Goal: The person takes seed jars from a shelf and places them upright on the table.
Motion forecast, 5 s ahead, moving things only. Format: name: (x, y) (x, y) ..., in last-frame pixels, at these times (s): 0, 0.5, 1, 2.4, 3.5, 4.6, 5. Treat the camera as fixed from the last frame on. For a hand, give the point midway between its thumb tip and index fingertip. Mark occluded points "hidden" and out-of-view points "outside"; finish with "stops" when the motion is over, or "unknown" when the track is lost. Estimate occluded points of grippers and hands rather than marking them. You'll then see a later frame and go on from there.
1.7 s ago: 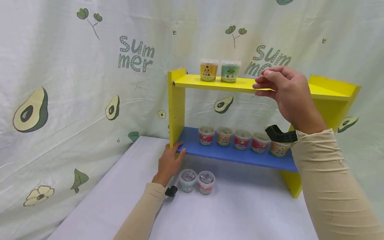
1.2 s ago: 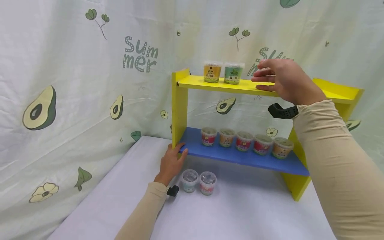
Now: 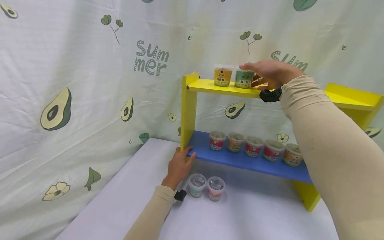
green-labeled seed jar: (244, 77) (244, 78) (246, 78) (261, 69) (264, 85) (255, 152) (254, 162)
right hand: (242, 68) (244, 70) (244, 70) (271, 57) (274, 75) (264, 146) (262, 157)

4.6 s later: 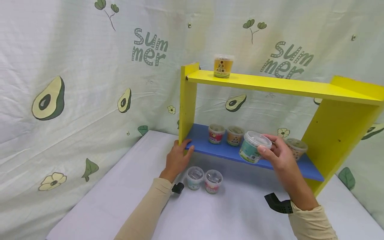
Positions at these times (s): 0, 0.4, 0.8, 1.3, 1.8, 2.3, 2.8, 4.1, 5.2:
green-labeled seed jar: (254, 147) (253, 158) (248, 163) (246, 168) (243, 174) (244, 179) (243, 180) (233, 184) (232, 186)
right hand: (263, 142) (261, 153) (255, 158) (252, 162) (249, 168) (250, 174) (248, 175) (238, 181) (235, 184)

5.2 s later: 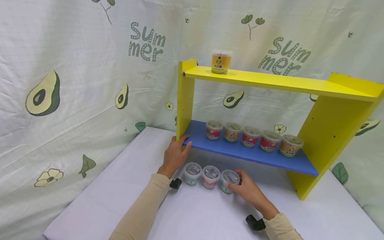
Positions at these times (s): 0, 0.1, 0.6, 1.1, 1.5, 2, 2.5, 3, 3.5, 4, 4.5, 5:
right hand: (232, 180) (232, 180) (233, 178) (235, 177) (239, 177) (240, 177) (240, 177) (243, 176) (248, 169) (251, 152) (251, 132) (253, 109)

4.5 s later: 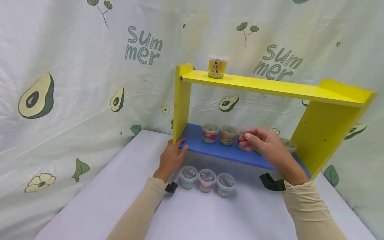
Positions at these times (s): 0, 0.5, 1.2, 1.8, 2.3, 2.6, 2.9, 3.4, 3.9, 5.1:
yellow-labeled seed jar: (218, 67) (218, 67) (218, 67) (218, 67) (218, 67) (218, 67) (218, 67) (217, 68) (216, 68) (226, 62)
right hand: (246, 135) (249, 113) (253, 85) (246, 59) (228, 59) (222, 59) (217, 60) (213, 63) (217, 57) (229, 47)

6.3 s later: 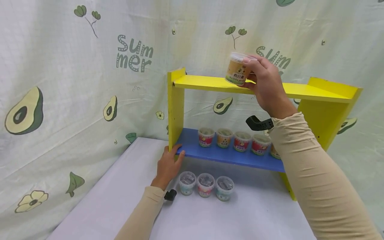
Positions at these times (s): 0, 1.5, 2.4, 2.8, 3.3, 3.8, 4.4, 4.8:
yellow-labeled seed jar: (239, 69) (253, 148) (247, 172) (250, 177) (250, 184) (248, 188) (245, 188) (244, 190)
right hand: (246, 55) (261, 141) (254, 166) (256, 172) (256, 179) (253, 183) (250, 184) (249, 186)

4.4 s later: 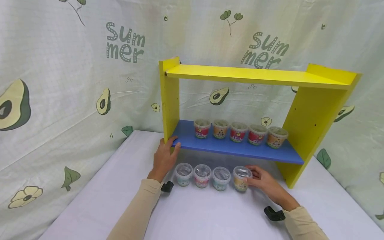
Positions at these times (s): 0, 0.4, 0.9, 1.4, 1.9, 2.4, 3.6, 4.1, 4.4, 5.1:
right hand: (247, 174) (246, 176) (245, 177) (245, 177) (251, 173) (258, 168) (284, 145) (290, 141) (293, 137) (287, 131)

